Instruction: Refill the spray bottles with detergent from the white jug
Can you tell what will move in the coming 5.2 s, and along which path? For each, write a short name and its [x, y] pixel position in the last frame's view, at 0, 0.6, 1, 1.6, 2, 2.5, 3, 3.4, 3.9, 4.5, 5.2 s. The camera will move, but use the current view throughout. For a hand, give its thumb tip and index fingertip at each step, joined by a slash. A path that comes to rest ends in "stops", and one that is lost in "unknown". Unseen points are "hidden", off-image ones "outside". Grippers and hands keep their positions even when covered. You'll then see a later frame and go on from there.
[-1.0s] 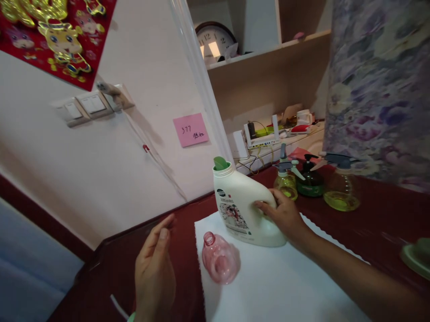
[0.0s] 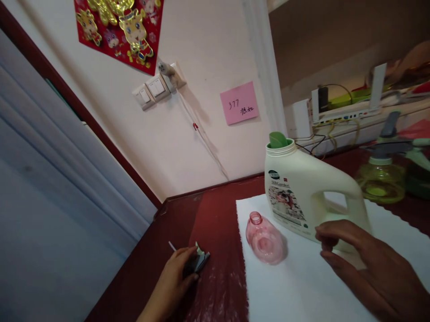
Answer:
grey and green trigger spray head: [198, 260] [176, 222] [174, 181] [222, 178] [252, 198] [254, 200] [254, 207] [252, 209] [250, 212] stops
left hand: [194, 274]/[200, 250] [177, 229]/[169, 213] [159, 181]/[166, 174] [217, 178]/[219, 174] [250, 194]/[252, 191] [254, 199]/[252, 192] [251, 208]/[250, 196] [250, 220]/[253, 209] [263, 216]/[260, 211] [264, 219]/[254, 209] [267, 216]/[255, 211]
right hand: [325, 252]/[318, 237] [315, 248]/[306, 234] [315, 246]/[303, 234] [314, 247]/[301, 233] [314, 246]/[300, 232] [300, 237]/[289, 226] [254, 208]/[235, 204] [256, 208]/[237, 208] [255, 212]/[238, 208] [253, 215]/[241, 213] [253, 214]/[241, 212]

